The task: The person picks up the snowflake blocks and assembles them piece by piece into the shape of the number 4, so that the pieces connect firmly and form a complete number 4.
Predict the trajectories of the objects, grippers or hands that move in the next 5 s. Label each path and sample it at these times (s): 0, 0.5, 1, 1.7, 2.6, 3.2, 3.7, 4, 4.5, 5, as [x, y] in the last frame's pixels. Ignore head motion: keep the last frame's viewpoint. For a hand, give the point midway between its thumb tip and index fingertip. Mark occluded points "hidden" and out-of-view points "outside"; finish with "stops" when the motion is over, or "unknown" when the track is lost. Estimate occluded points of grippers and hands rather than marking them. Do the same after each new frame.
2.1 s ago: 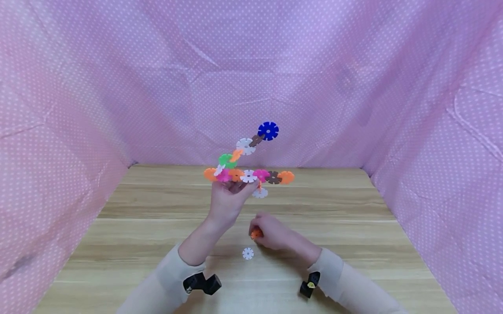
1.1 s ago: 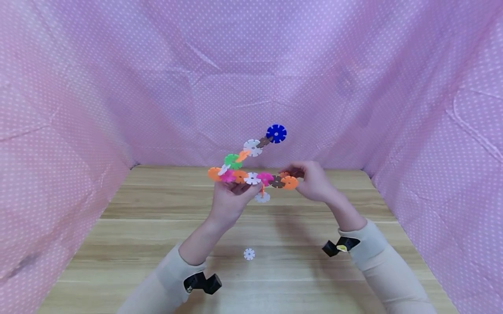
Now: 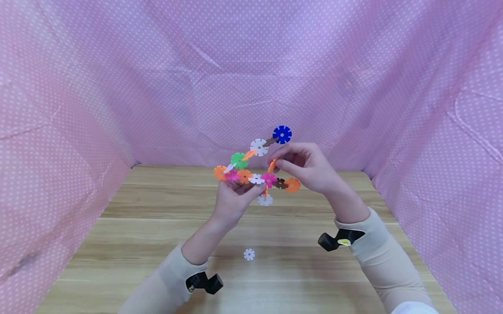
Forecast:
multicolored snowflake block assembly: [255, 172] [256, 172] [257, 172] [251, 171] [241, 168] [243, 170] stops
orange snowflake block: [272, 166] [272, 169] [272, 171] [267, 166] [257, 163] [260, 165] stops
white snowflake block: [249, 255] [249, 255] [249, 255] [249, 255] [249, 255] [249, 255] [248, 253] [249, 254] [257, 246] [271, 218]
left hand: [258, 174] [260, 174] [260, 176] [257, 174] [245, 174] [247, 176] stops
right hand: [272, 163] [271, 167] [269, 172] [275, 165] [257, 227] [246, 249] [245, 261] [245, 261] [252, 250] [268, 219]

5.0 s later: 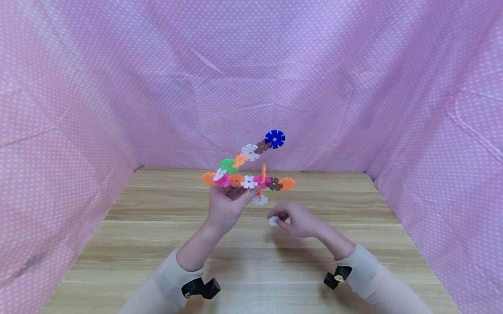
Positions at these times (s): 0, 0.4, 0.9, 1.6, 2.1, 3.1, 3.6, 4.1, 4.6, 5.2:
multicolored snowflake block assembly: [248, 174] [250, 175] [252, 174] [256, 177] [255, 179] [251, 170] [258, 163] [269, 168] [267, 175] [265, 194]
orange snowflake block: [264, 170] [266, 170] [268, 171] [272, 175] [271, 177] [266, 167] [274, 160] [284, 163] [281, 172] [275, 192]
white snowflake block: [273, 221] [279, 198] [288, 161] [277, 163] [272, 166] [266, 154] [275, 146] [284, 151] [281, 161] [275, 182]
left hand: [252, 179] [256, 180] [254, 180] [258, 180] [257, 180] [254, 171] [243, 169] [235, 172] [235, 180] [238, 196]
right hand: [271, 222] [287, 187] [289, 159] [280, 161] [277, 165] [273, 170] [281, 176] [290, 179] [286, 187] [280, 204]

